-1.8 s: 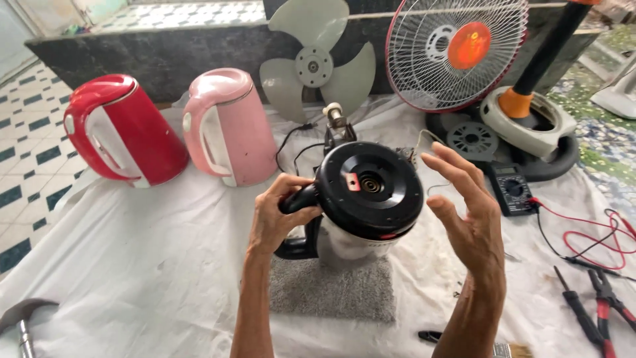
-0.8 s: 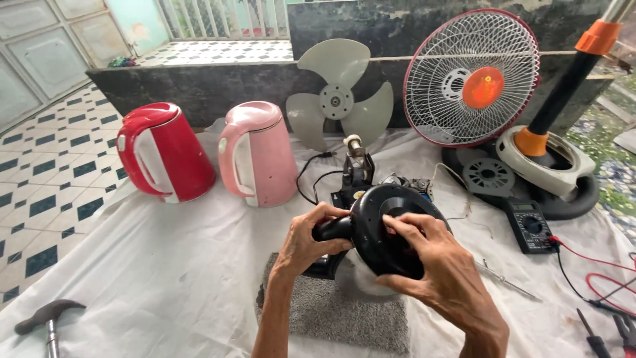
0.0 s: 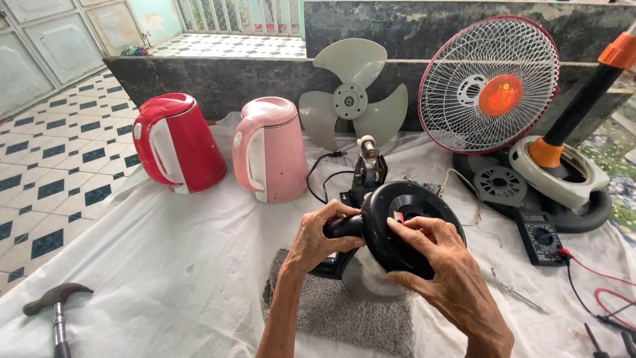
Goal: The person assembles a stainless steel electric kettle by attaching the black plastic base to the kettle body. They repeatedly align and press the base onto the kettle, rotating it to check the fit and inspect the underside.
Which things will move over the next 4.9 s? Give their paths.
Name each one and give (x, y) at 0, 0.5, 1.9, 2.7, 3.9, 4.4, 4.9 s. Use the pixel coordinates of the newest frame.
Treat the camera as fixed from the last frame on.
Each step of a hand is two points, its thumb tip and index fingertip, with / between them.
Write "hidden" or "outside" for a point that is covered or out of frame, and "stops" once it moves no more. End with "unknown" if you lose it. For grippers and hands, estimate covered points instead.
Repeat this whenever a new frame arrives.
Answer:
stainless steel kettle with black handle: (370, 271) (371, 272) (371, 282) (378, 282) (361, 257) (368, 260) (369, 264)
round black plastic kettle base: (411, 227) (412, 229) (399, 235) (419, 244) (401, 219) (407, 214) (407, 216)
left hand: (366, 242)/(359, 220) (369, 242)/(359, 217) (365, 248)/(368, 210) (363, 255)/(342, 241) (371, 233)/(344, 224) (365, 227)/(345, 222) (358, 229)/(341, 223)
right hand: (388, 279)/(390, 221) (391, 276)/(389, 221) (418, 240)/(432, 194) (441, 224)/(440, 199) (397, 255)/(399, 206) (395, 251)/(397, 204) (385, 252)/(389, 208)

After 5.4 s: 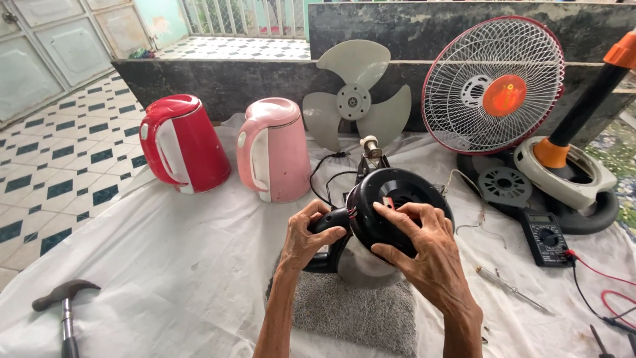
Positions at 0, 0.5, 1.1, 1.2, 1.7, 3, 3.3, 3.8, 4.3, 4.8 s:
round black plastic kettle base: (399, 212) (401, 213) (403, 216) (404, 215) (400, 215) (398, 216) (402, 212) (403, 211) (402, 211) (409, 223)
left hand: (345, 228)/(330, 224) (348, 230)/(332, 225) (353, 225)/(345, 209) (355, 224)/(350, 209) (349, 223)/(343, 211) (349, 225)/(343, 215) (362, 230)/(349, 214) (370, 232)/(352, 217) (373, 234)/(354, 218) (371, 244)/(356, 222)
right hand: (375, 248)/(377, 204) (374, 253)/(375, 210) (379, 254)/(381, 210) (384, 254)/(386, 210) (375, 258)/(377, 212) (382, 258)/(380, 215) (395, 260)/(389, 216) (400, 262)/(393, 218) (399, 261)/(394, 216) (399, 270)/(392, 228)

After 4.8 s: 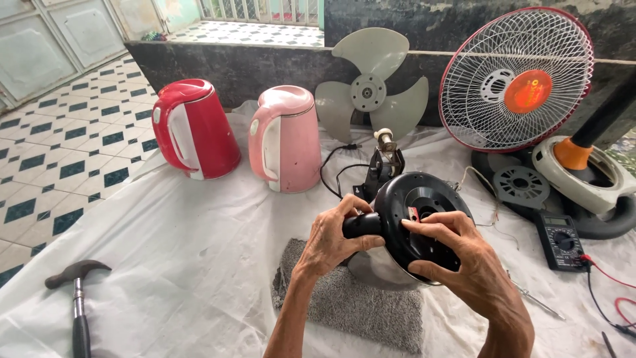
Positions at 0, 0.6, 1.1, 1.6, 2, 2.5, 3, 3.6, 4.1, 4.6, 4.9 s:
stainless steel kettle with black handle: (384, 266) (383, 268) (379, 269) (376, 272) (375, 269) (371, 261) (386, 281) stops
round black plastic kettle base: (424, 221) (426, 226) (413, 222) (403, 222) (393, 214) (387, 206) (408, 224) (405, 221) (407, 222) (407, 223) (415, 226)
left hand: (385, 241)/(370, 217) (383, 244)/(379, 198) (372, 239)/(368, 188) (377, 261)/(373, 204) (368, 258)/(362, 194) (367, 248)/(354, 186) (383, 258)/(376, 203) (384, 268)/(376, 202) (384, 269)/(377, 201) (383, 269)/(378, 201) (395, 272)/(392, 205)
right hand: (412, 268)/(406, 225) (408, 268)/(406, 227) (385, 263)/(385, 220) (415, 251)/(418, 202) (430, 273)/(443, 196) (406, 263)/(417, 196) (425, 286)/(431, 222) (419, 287)/(423, 217) (429, 268)/(424, 222) (434, 272)/(429, 225) (426, 287)/(418, 233)

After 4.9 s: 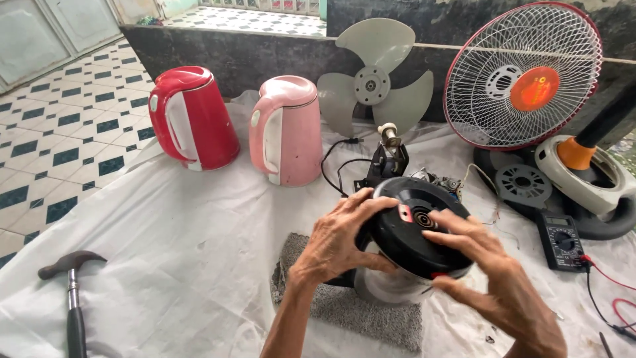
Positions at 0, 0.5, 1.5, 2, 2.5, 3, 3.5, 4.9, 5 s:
round black plastic kettle base: (420, 224) (431, 223) (437, 228) (436, 231) (437, 231) (436, 232) (441, 234) (431, 233) (434, 236)
left hand: (399, 270)/(398, 203) (398, 262)/(380, 193) (397, 254)/(384, 199) (392, 258)/(385, 199) (391, 256)/(383, 200) (389, 258)/(383, 199) (389, 255)/(382, 203) (401, 262)/(397, 207) (403, 262)/(398, 209)
right hand: (431, 286)/(423, 231) (414, 263)/(407, 220) (419, 268)/(413, 228) (417, 276)/(413, 231) (407, 275)/(405, 230) (407, 274)/(407, 229) (409, 274)/(413, 229) (398, 282)/(398, 235) (398, 285)/(399, 235)

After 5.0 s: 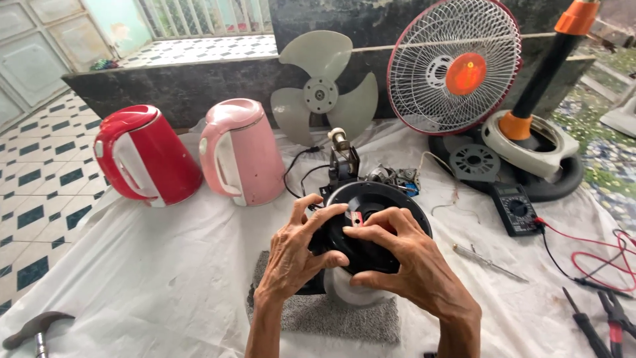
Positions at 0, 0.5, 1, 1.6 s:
stainless steel kettle with black handle: (350, 284) (358, 290) (351, 283) (358, 294)
round black plastic kettle base: (377, 227) (379, 232) (359, 222) (370, 233)
left hand: (349, 258)/(342, 207) (354, 261)/(348, 214) (332, 249)/(331, 207) (356, 271)/(348, 221)
right hand: (351, 281)/(345, 232) (399, 263)/(383, 210) (400, 259)/(388, 225) (408, 280)/(398, 246)

